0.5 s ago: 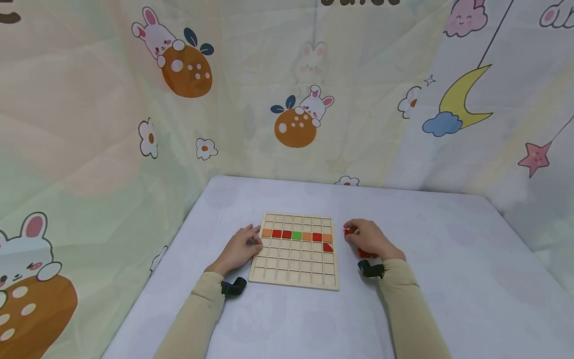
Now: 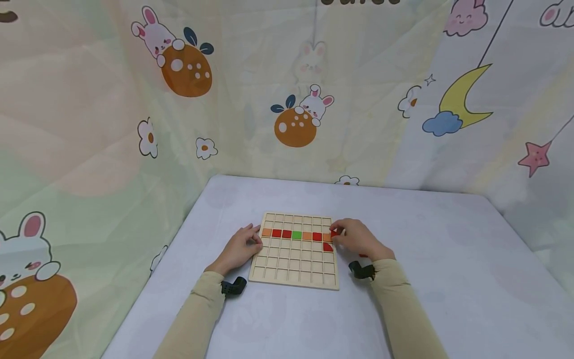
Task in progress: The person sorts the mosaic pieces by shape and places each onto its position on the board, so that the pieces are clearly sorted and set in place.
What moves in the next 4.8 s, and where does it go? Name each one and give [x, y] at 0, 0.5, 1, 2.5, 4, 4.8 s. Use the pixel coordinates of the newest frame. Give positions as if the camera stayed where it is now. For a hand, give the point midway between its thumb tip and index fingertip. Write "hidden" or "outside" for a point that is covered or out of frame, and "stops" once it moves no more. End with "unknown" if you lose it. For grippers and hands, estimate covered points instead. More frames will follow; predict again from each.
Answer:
red quarter-circle mosaic piece: [335, 232] [321, 238] [317, 242] stops
red quarter-circle mosaic piece: [365, 246] [365, 246] [365, 246] [365, 246] [361, 243] [351, 237]
right hand: [334, 236] [319, 243] [315, 246] [356, 236] [365, 245] [352, 241]

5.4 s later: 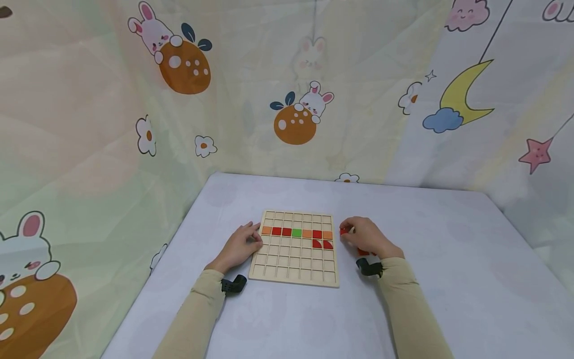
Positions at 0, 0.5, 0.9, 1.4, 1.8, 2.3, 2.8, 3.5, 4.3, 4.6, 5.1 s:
red quarter-circle mosaic piece: [343, 230] [331, 228] [323, 231] [313, 235] [306, 240] stops
right hand: [344, 233] [331, 233] [321, 233] [312, 239] [309, 242] [305, 243] [306, 245] [327, 231] [363, 243] [366, 251] [361, 249]

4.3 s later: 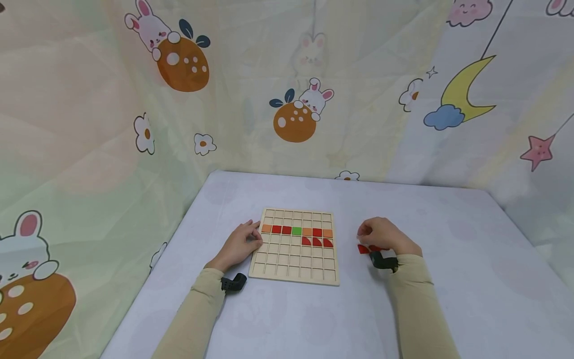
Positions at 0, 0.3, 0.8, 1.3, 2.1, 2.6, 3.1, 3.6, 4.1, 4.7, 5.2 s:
red quarter-circle mosaic piece: [362, 249] [361, 249] [358, 242] [353, 238] [345, 229] [333, 226] [322, 228] [312, 227] [302, 230] [298, 235] [296, 237]
right hand: [363, 241] [366, 249] [361, 247] [355, 243] [345, 234] [331, 229] [320, 232] [309, 231] [299, 235] [295, 239] [293, 240]

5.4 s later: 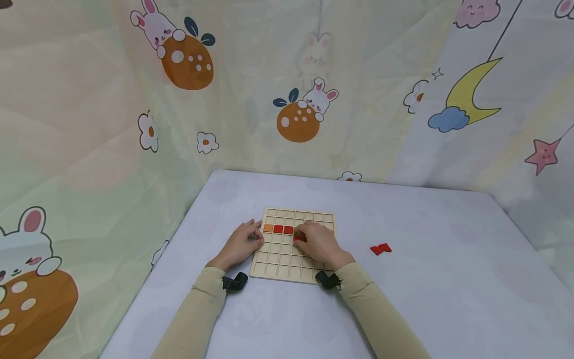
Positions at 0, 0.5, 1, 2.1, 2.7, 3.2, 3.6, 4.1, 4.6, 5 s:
red quarter-circle mosaic piece: [385, 247] [385, 247] [385, 247] [385, 247] [385, 247] [385, 247] [385, 247] [379, 244] [371, 238] [364, 238]
right hand: [295, 240] [295, 240] [306, 235] [361, 236] [383, 240] [390, 246] [396, 251] [386, 248] [373, 240] [367, 240]

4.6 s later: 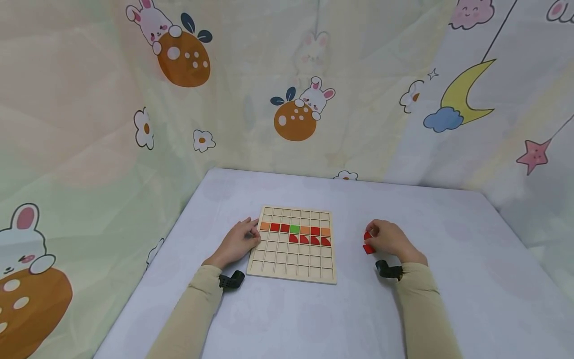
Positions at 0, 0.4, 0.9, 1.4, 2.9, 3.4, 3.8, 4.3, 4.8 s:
red quarter-circle mosaic piece: [368, 236] [361, 236] [356, 238] [352, 236] [316, 232] [299, 232] [290, 234] [287, 235] [284, 236]
right hand: [370, 238] [364, 239] [361, 240] [353, 239] [313, 236] [297, 237] [288, 238] [284, 239] [281, 239]

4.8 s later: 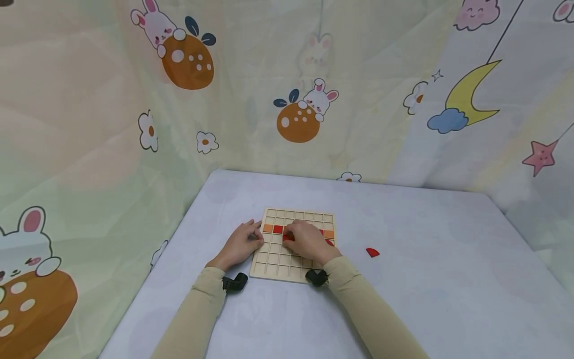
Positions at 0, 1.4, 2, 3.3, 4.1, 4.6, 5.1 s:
red quarter-circle mosaic piece: [372, 252] [372, 252] [372, 252] [372, 252] [369, 249] [355, 243] [338, 237]
right hand: [285, 241] [299, 239] [326, 240] [377, 252] [371, 251] [355, 246] [337, 240]

